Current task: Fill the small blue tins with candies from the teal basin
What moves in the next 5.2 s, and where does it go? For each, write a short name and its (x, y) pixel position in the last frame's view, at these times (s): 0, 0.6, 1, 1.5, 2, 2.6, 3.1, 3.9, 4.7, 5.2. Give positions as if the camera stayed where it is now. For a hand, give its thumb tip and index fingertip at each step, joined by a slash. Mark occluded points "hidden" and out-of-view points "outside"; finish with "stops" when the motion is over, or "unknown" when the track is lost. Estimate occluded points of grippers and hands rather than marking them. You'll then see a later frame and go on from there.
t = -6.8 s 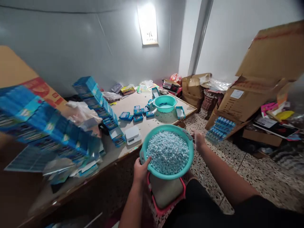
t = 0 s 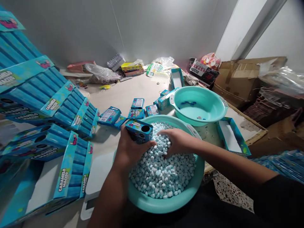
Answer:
small blue candy tin: (140, 133) (141, 135) (142, 136) (149, 139) (151, 138) (151, 137) (151, 138) (149, 139) (148, 139) (147, 140)
handful of pale blue candies: hidden (162, 132) (168, 117) (151, 118) (158, 120) (157, 122) (157, 124) (155, 128) (154, 128) (150, 135)
left hand: (154, 140)/(133, 124) (156, 140)/(136, 126) (153, 142)/(137, 128) (159, 148)/(144, 124) (160, 148)/(145, 125) (161, 150)/(146, 125) (161, 150)/(147, 125) (162, 150)/(147, 126) (161, 148)/(143, 120) (158, 147)/(144, 124)
right hand: (166, 157)/(156, 135) (163, 143)/(160, 137) (154, 121)/(159, 113) (140, 108)/(150, 104) (150, 108)/(160, 105) (150, 108)/(161, 107) (149, 110)/(160, 109) (147, 111)/(157, 111) (152, 108)/(157, 116) (152, 110)/(156, 119)

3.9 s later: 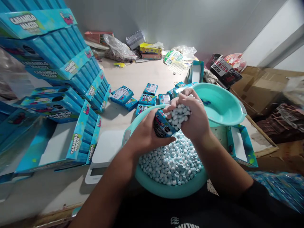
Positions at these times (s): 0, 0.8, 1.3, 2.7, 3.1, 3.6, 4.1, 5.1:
small blue candy tin: (164, 125) (163, 126) (162, 126) (162, 123) (160, 121) (159, 122) (151, 117) (158, 120)
handful of pale blue candies: (179, 115) (178, 114) (175, 121) hidden hidden hidden hidden hidden
left hand: (175, 139)/(163, 113) (174, 137)/(163, 105) (171, 136)/(164, 109) (170, 134)/(157, 102) (170, 133)/(157, 103) (169, 132)/(157, 103) (165, 124)/(144, 97) (168, 131)/(154, 101)
right hand: (178, 94)/(183, 97) (185, 92)/(184, 102) (186, 93)/(184, 105) (176, 107)/(169, 119) (168, 117)/(167, 113) (167, 115)/(168, 114) (165, 134)/(163, 118) (171, 123)/(171, 118)

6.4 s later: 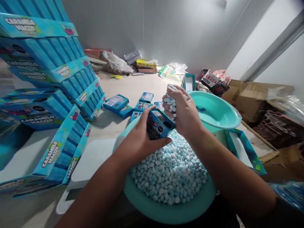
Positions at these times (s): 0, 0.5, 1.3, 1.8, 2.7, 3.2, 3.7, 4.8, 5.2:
small blue candy tin: (160, 125) (160, 127) (161, 127) (161, 127) (160, 127) (161, 127) (161, 129) (153, 124) (148, 127)
left hand: (170, 138)/(154, 107) (171, 139)/(153, 105) (171, 139)/(153, 106) (171, 139)/(153, 106) (171, 139)/(153, 107) (170, 139)/(153, 108) (170, 139)/(153, 107) (167, 137)/(146, 102) (162, 135)/(146, 101)
right hand: (166, 86)/(166, 87) (162, 85)/(165, 86) (164, 89)/(164, 88) (167, 90)/(166, 90) (171, 90)/(168, 92) (172, 87)/(170, 99) (166, 93)/(165, 108) (162, 110)/(160, 122) (161, 112)/(150, 120)

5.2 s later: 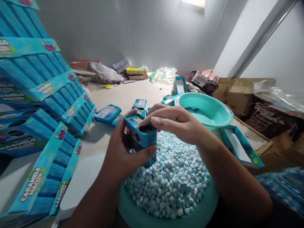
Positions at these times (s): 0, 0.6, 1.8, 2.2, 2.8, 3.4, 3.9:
small blue candy tin: (142, 138) (143, 135) (75, 170) (85, 177) (85, 177) (84, 153) (105, 137)
left hand: (157, 144)/(138, 110) (159, 145)/(142, 115) (100, 159)/(62, 148) unknown
right hand: (151, 123)/(142, 131) (155, 102)/(150, 112) (155, 166)/(145, 146) (155, 164)/(145, 145) (154, 165)/(146, 146) (140, 141)/(138, 134) (143, 143)/(141, 139)

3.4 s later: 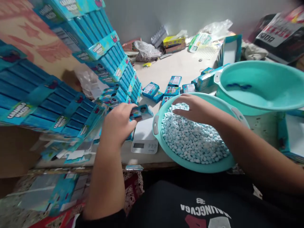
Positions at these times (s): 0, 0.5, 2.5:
small blue candy tin: (141, 113) (149, 106) hidden
left hand: (136, 117)/(137, 107) (145, 109)/(147, 101) (177, 98)/(179, 91)
right hand: (173, 111)/(172, 107) (175, 113)/(174, 110) (174, 137)/(170, 135)

